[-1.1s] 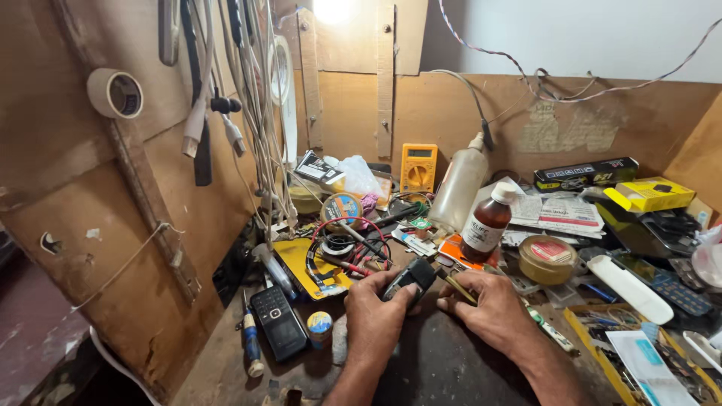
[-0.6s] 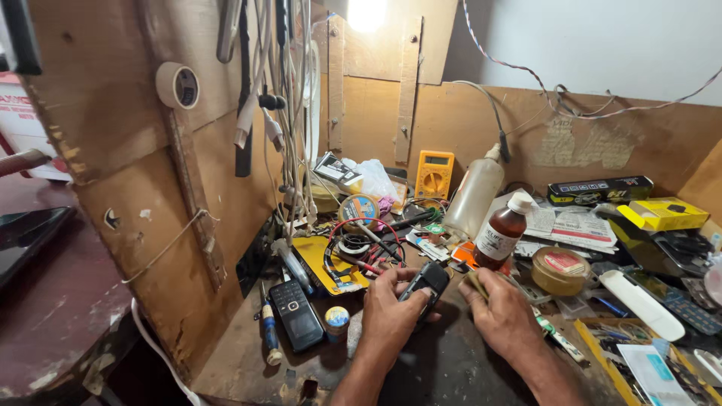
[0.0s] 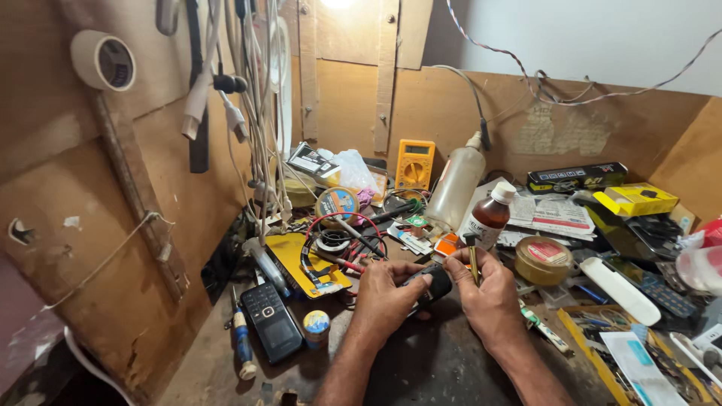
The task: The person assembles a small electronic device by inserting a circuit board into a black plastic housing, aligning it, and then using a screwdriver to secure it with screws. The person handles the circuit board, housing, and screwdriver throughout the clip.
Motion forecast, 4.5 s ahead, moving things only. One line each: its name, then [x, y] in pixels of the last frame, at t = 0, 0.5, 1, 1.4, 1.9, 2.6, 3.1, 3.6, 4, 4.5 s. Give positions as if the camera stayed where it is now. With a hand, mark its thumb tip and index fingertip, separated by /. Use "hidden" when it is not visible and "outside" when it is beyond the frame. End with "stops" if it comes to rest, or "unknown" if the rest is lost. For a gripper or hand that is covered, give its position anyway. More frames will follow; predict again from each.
black plastic phone housing: [428, 284] [422, 283] [423, 284] [425, 279] [423, 274] [430, 272] stops
small yellow screwdriver with black cap: [473, 262] [455, 266] [455, 263] [488, 243] [482, 252] [471, 252] [471, 253] [466, 255] [463, 251] [462, 241]
left hand: [430, 279]/[428, 273] [434, 284]/[433, 273] [435, 286]/[434, 274] [433, 279]/[431, 269] [427, 273]/[424, 268] [433, 271]/[435, 258] stops
right hand: [448, 261]/[449, 266] [433, 267]/[436, 268] [432, 269]/[429, 265] [476, 247]/[469, 246] [467, 252]/[480, 242] [458, 253]/[480, 227] [458, 257]/[480, 230] [450, 253]/[470, 240] [446, 251]/[466, 236] [441, 244]/[461, 234]

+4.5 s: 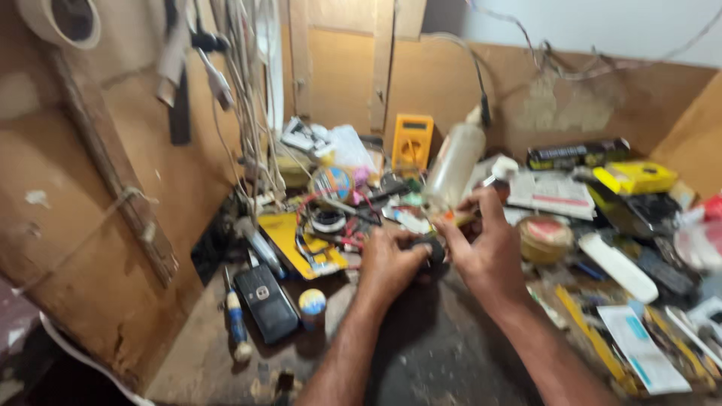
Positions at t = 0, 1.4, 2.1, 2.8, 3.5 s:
small yellow screwdriver with black cap: [460, 219] [455, 213] [455, 209] [475, 223] [450, 280]
left hand: [428, 249]/[432, 238] [425, 247]/[427, 240] [422, 247]/[423, 239] [418, 239]/[415, 229] [412, 237]/[408, 216]
right hand: [438, 222]/[459, 212] [431, 218]/[453, 198] [428, 213]/[457, 197] [454, 215]/[477, 205] [490, 269]/[493, 261]

